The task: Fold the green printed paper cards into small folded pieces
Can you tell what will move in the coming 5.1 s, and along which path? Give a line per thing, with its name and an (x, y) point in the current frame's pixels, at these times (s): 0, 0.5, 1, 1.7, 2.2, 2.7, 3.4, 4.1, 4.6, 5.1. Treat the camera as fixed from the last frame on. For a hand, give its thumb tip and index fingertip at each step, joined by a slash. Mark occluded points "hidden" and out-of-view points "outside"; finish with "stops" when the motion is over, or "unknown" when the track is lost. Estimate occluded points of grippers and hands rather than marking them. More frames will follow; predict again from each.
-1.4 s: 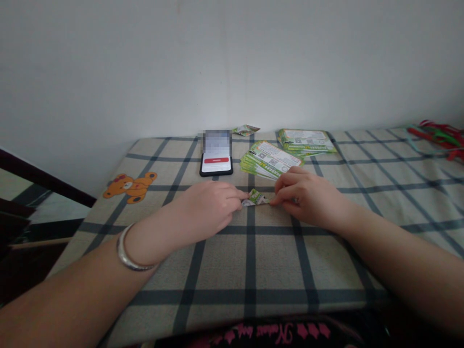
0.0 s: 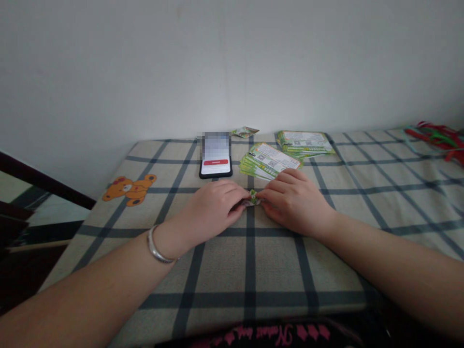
folded green printed paper card: (253, 198) (253, 200) (253, 199) (254, 201) (253, 199) (254, 203) (255, 208) stops
left hand: (246, 204)/(249, 199) (247, 203)/(249, 200) (246, 199)/(246, 195) (250, 203)/(252, 193) (252, 201)/(252, 195) (249, 204)/(254, 196) (245, 209)/(255, 202) (246, 209)/(258, 208) (245, 208)/(258, 208) (243, 205)/(255, 199)
right hand: (263, 201)/(260, 199) (264, 199)/(260, 201) (260, 204)/(255, 201) (255, 204)/(255, 195) (256, 205)/(256, 197) (259, 204)/(256, 197) (262, 206)/(255, 203) (265, 210)/(257, 208) (265, 218)/(257, 216) (264, 222)/(259, 219)

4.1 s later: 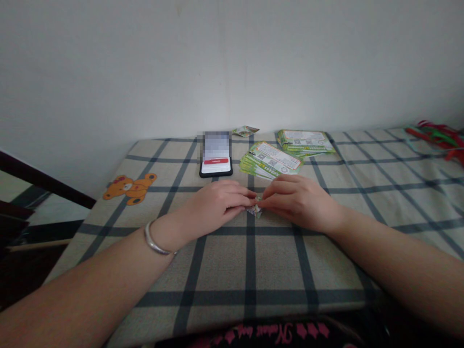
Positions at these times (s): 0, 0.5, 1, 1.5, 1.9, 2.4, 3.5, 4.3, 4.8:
left hand: (246, 207)/(259, 206) (245, 206)/(258, 206) (243, 204)/(255, 197) (250, 206)/(254, 196) (251, 209)/(250, 200) (255, 207)/(255, 203) (255, 206)/(251, 210) (250, 202)/(244, 205) (253, 203)/(248, 206)
right hand: (266, 208)/(257, 207) (266, 216)/(258, 214) (264, 221)/(259, 217) (258, 217)/(261, 205) (257, 217)/(260, 207) (258, 209)/(260, 205) (260, 212)/(259, 214) (261, 205)/(262, 205) (257, 208)/(258, 208)

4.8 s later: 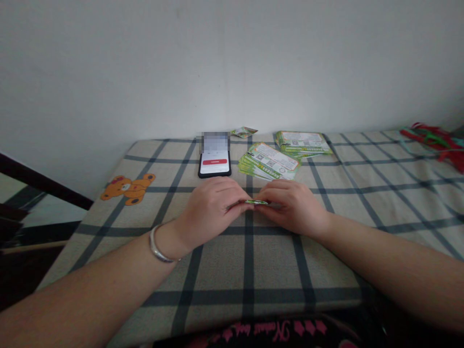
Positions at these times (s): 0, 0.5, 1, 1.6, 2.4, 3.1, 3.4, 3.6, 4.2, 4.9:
folded green printed paper card: (257, 202) (258, 201) (255, 200) (254, 200) (252, 199) (251, 195) (250, 193) (250, 193) (251, 195) (253, 197)
left hand: (252, 203)/(247, 205) (252, 205)/(241, 206) (247, 203)/(237, 209) (248, 202)/(244, 204) (249, 204)/(245, 205) (247, 202)/(245, 207) (241, 197)/(242, 198) stops
right hand: (255, 208)/(256, 207) (259, 204)/(262, 209) (258, 204)/(257, 202) (257, 204)/(255, 202) (259, 204)/(256, 205) (262, 204)/(258, 204) (266, 200)/(263, 198) (265, 198)/(263, 197) (266, 194)/(258, 195) (268, 195)/(267, 200)

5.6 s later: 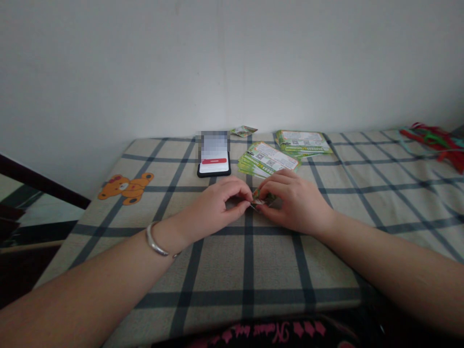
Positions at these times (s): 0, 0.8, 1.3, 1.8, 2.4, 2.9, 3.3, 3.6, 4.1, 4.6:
right hand: (260, 206)/(262, 202) (261, 203)/(259, 203) (264, 201)/(268, 201) (268, 199)/(270, 203) (267, 197)/(263, 197) (258, 202)/(257, 203) (255, 201)/(252, 204) (260, 203)/(261, 202) (268, 208)/(271, 204) (264, 209)/(267, 207)

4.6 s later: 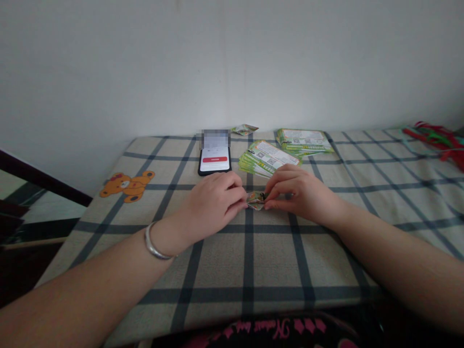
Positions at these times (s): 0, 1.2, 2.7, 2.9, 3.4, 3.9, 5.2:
left hand: (245, 203)/(241, 203) (247, 201)/(237, 200) (245, 202)/(244, 203) (245, 210)/(243, 210) (237, 209)/(243, 210) (227, 208)/(235, 207) (242, 205)/(240, 197)
right hand: (264, 208)/(268, 206) (258, 204)/(261, 202) (260, 206)/(250, 209) (258, 208)/(253, 211) (265, 209)/(261, 212) (278, 205)/(268, 211) (266, 206)/(262, 196)

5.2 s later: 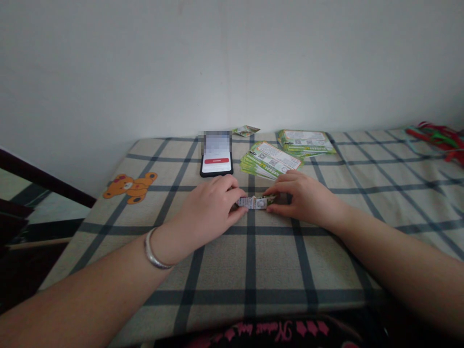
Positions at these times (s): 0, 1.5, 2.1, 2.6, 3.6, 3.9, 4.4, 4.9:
folded green printed paper card: (254, 203) (255, 200) (256, 197) (256, 191) (255, 178) (271, 138) (260, 128) (260, 128)
left hand: (244, 207)/(242, 199) (248, 199)/(248, 200) (248, 198)/(247, 199) (241, 192)/(240, 193) (233, 190)/(229, 186) (239, 196)/(239, 188) stops
right hand: (268, 208)/(264, 198) (261, 206)/(261, 203) (269, 200)/(267, 204) (275, 192)/(272, 193) (278, 178)/(278, 180) (290, 140)/(290, 143) (274, 132)/(273, 136) (275, 131)/(270, 131)

